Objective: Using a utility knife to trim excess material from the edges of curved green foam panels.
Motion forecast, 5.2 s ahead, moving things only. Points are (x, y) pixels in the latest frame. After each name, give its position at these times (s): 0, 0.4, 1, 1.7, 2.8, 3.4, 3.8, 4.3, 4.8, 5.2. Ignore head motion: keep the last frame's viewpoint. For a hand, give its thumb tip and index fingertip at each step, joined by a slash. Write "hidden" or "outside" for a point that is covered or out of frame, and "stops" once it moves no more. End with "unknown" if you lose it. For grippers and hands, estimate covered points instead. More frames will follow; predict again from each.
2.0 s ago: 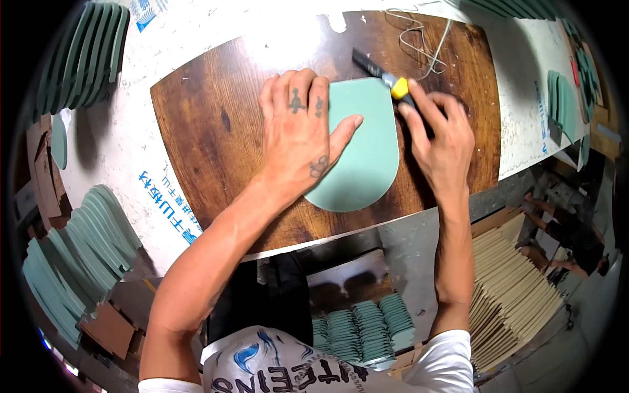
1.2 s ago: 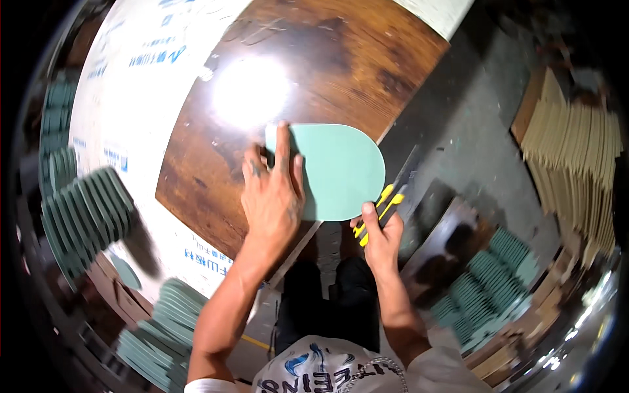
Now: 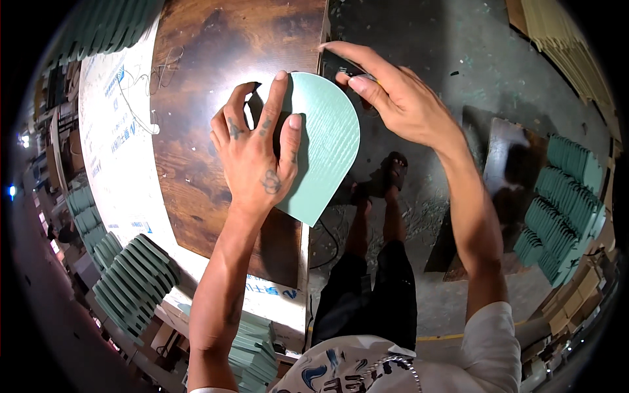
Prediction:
curved green foam panel: (308, 144) (307, 144) (309, 143) (307, 143) (300, 177) (308, 182) stops
yellow and black utility knife: (371, 81) (384, 104) (399, 135) (350, 231) hidden (346, 114) (345, 115) (364, 154) (380, 191) (390, 218)
left hand: (295, 119)/(288, 82) (289, 117)/(283, 81) (285, 113)/(285, 79) (283, 112)/(284, 81) (318, 143)/(299, 104) (307, 135)/(285, 113) (308, 134)/(285, 110) (296, 131)/(282, 113) (296, 128)/(289, 112) (293, 127)/(283, 111)
right hand: (356, 72)/(339, 40) (370, 100)/(325, 93) (379, 126)/(342, 102) (322, 237)/(296, 233) (368, 238)/(356, 218) (348, 114)/(325, 91) (347, 111)/(320, 93) (363, 135)/(327, 118) (368, 188)/(334, 185) (356, 226)/(328, 227)

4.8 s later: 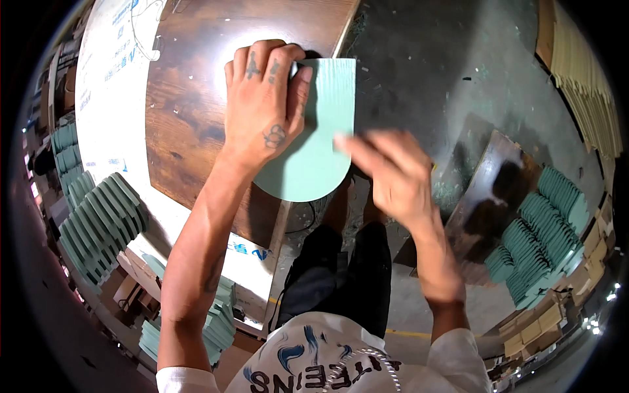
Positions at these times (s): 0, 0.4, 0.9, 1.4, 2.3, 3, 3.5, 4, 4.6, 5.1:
curved green foam panel: (309, 131) (305, 130) (317, 127) (311, 126) (313, 126) (316, 126) (313, 127) (316, 128) (316, 130) (320, 125)
yellow and black utility knife: (380, 156) (385, 188) (398, 66) hidden hidden hidden hidden (425, 127) (350, 220) (364, 246)
left hand: (305, 74)/(302, 56) (303, 71)/(297, 53) (298, 64)/(291, 38) (285, 66)/(275, 50) (287, 83)/(289, 61) (279, 80)/(284, 59) (274, 80)/(283, 52) (290, 81)/(285, 57) stops
right hand: (367, 152)/(335, 137) (345, 191)/(318, 183) (353, 67)/(316, 59) (393, 137)/(358, 131) (385, 76)/(350, 57) (394, 100)/(371, 67) (377, 180)/(371, 156) (393, 118)/(364, 96) (322, 222)/(302, 214) (417, 202)/(386, 190)

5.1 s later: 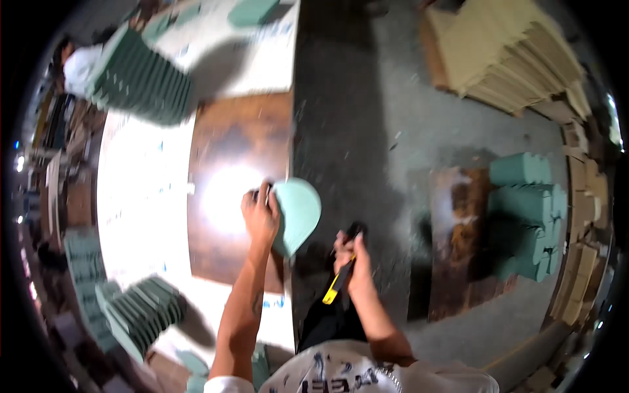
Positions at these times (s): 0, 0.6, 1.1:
curved green foam panel: (293, 213) (294, 210) (315, 282)
yellow and black utility knife: (342, 273) (315, 244) hidden
left hand: (272, 193)/(268, 182) (272, 188)/(266, 188) (272, 235)/(284, 232)
right hand: (360, 234)/(341, 236) (300, 221)/(307, 223) (333, 263)/(363, 264)

